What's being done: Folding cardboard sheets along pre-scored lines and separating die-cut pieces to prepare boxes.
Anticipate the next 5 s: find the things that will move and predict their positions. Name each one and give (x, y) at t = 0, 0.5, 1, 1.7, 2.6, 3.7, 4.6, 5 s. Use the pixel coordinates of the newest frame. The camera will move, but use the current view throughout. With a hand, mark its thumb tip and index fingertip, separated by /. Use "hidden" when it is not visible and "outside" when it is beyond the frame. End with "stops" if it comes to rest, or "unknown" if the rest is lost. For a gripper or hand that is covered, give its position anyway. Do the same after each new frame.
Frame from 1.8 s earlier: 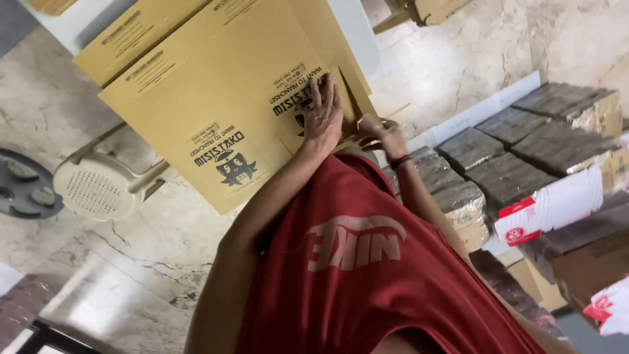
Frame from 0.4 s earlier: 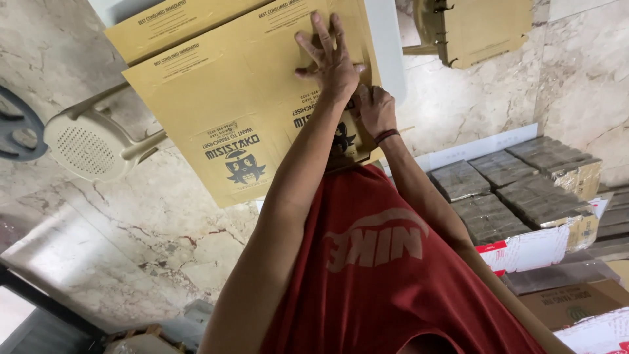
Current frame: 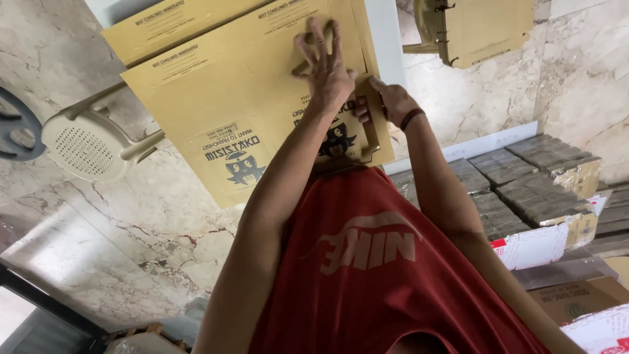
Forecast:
large printed die-cut cardboard sheet: (251, 93) (252, 95) (254, 98) (251, 103) (266, 117) (257, 145) (258, 140) (264, 143)
left hand: (350, 72)/(333, 19) (335, 82)/(333, 23) (340, 62)/(327, 31) (348, 74)/(353, 51) (237, 139)/(228, 119) (261, 171)/(256, 141) (255, 165)/(259, 137) (209, 191)/(212, 192)
right hand: (373, 76)/(370, 100) (372, 73)/(377, 92) (376, 93)/(369, 67) (351, 52)/(357, 75) (383, 169)/(374, 165) (266, 193)/(272, 194) (261, 198)/(262, 196) (224, 198)/(229, 203)

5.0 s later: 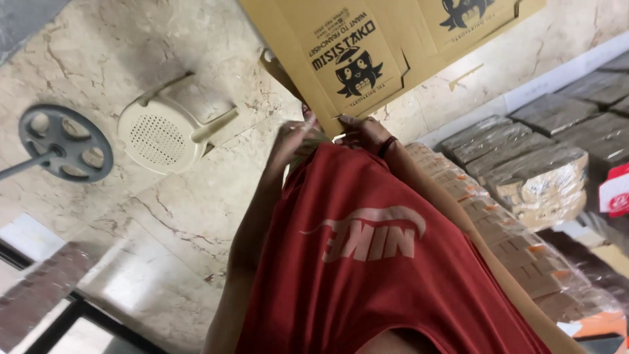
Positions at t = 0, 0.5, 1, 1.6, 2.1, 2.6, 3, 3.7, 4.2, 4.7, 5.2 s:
large printed die-cut cardboard sheet: (378, 34) outside outside outside outside outside outside outside outside outside outside
left hand: (316, 114)/(312, 126) (339, 112)/(330, 129) (312, 90)/(322, 103) (282, 57)/(304, 66) (311, 51)/(300, 49) (286, 52)/(306, 58) (281, 53)/(298, 60) (277, 53)/(302, 64) (272, 50)/(296, 55) (255, 26)/(283, 16) (318, 106)/(319, 104)
right hand: (336, 117)/(337, 129) (342, 88)/(359, 91) (334, 92)/(361, 89) (294, 53)/(318, 60) (262, 56)/(300, 57) (276, 49)/(306, 62) (285, 61)/(310, 61) (295, 63)/(318, 61) (279, 41)/(293, 51) (279, 23)/(275, 7) (415, 27)/outside

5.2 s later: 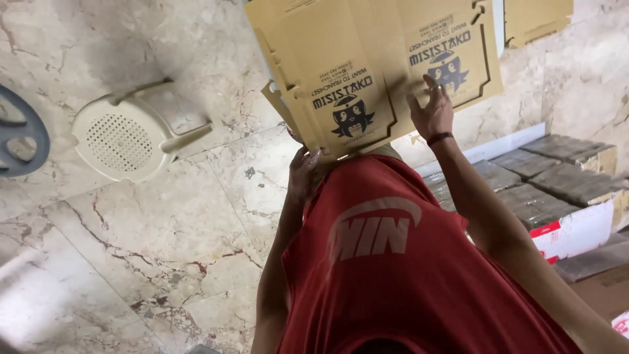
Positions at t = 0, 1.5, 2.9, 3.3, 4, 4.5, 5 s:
large printed die-cut cardboard sheet: (378, 59) (382, 50) (394, 24) (391, 41) (394, 37) (396, 30) (387, 33)
left hand: (319, 145)/(318, 142) (354, 72)/(366, 30) (343, 64)/(354, 8) (387, 61)/(374, 68) (401, 43)/(405, 59) (433, 10)/(421, 46) (409, 36)/(418, 45)
right hand: (408, 95)/(420, 75) (406, 60)/(393, 76) (414, 43)/(408, 75) (393, 79)/(400, 87) (412, 42)/(426, 56) (405, 33)/(416, 50) (393, 36)/(412, 35)

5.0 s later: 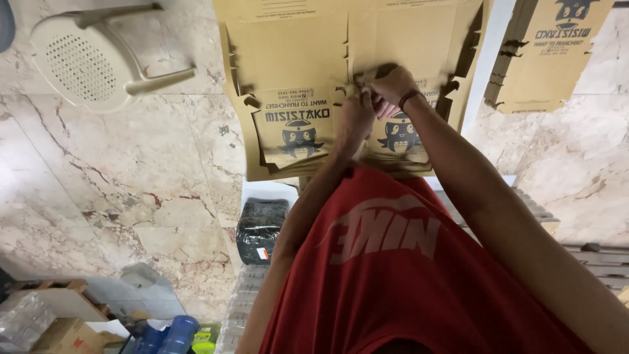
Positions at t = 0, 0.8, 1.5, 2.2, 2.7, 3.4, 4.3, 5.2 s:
large printed die-cut cardboard sheet: (349, 79) (351, 84) (358, 84) (355, 90) (334, 106) (351, 92) (302, 115) (347, 134)
left hand: (368, 90)/(375, 102) (360, 107)/(366, 95) (367, 80)/(372, 84) (364, 126)/(369, 113) (323, 188)/(325, 163) (300, 180)/(304, 170) (228, 130)/(215, 112) (273, 187)/(262, 182)
right hand: (349, 87)/(375, 88) (371, 84)/(369, 91) (365, 70)/(376, 84) (371, 74)/(378, 92) (440, 171)/(448, 173) (376, 161)/(367, 157) (350, 152)/(356, 147) (423, 191)/(427, 180)

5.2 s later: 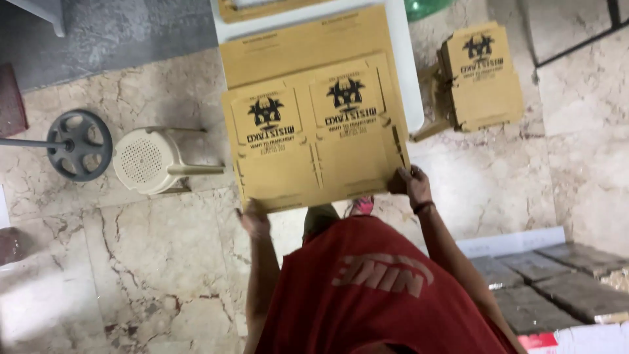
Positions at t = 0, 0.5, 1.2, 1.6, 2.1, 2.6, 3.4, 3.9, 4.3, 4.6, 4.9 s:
large printed die-cut cardboard sheet: (314, 133) (309, 113) (306, 105) (314, 102) (309, 98) (307, 99) (309, 101) (304, 106) (303, 106) (307, 111) (309, 108)
left hand: (263, 197)/(255, 199) (243, 167)/(235, 161) (397, 145)/(378, 100) (392, 142)/(381, 103) (372, 142)/(385, 109) (373, 144)/(385, 108) (362, 142)/(379, 120) (328, 141)/(360, 150) (325, 132)/(357, 151) (328, 144)/(360, 137) (329, 140)/(359, 136)
right hand: (394, 169)/(399, 166) (387, 166)/(390, 159) (399, 149)/(400, 155) (396, 145)/(398, 151) (393, 148)/(389, 149) (389, 146)/(390, 159) (398, 145)/(389, 157) (341, 152)/(335, 165) (338, 147)/(329, 159) (317, 160)/(311, 169) (318, 161)/(309, 168)

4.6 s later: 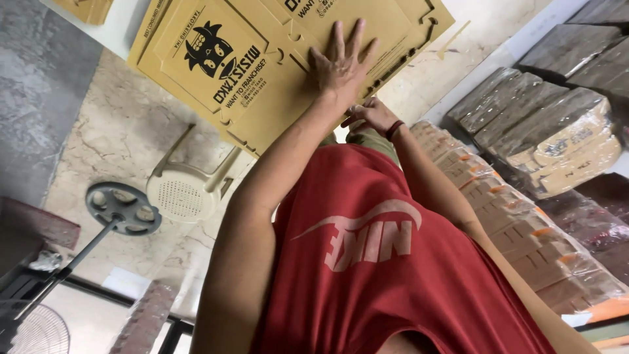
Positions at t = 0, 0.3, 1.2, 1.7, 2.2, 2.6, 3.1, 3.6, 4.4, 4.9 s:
large printed die-cut cardboard sheet: (293, 57) (294, 52) (305, 49) (299, 50) (314, 35) (336, 27) (334, 35) (295, 46) (355, 54) (355, 54)
die-cut cardboard box blank: hidden hidden hidden hidden hidden outside outside outside outside (513, 2)
left hand: (347, 78)/(379, 37) (345, 73)/(378, 37) (352, 80)/(390, 35) (329, 56)/(375, 41) (403, 88)/(398, 39) (442, 40)/(440, 38) (433, 79)/(430, 75) (427, 54)/(422, 32) (511, 177)/(518, 95) (478, 155)/(506, 89)
right hand: (349, 107)/(347, 119) (350, 106)/(346, 122) (360, 92)/(368, 115) (367, 109)/(361, 110) (454, 9)/(458, 12) (454, 12)/(443, 11) outside outside (548, 3)/outside outside

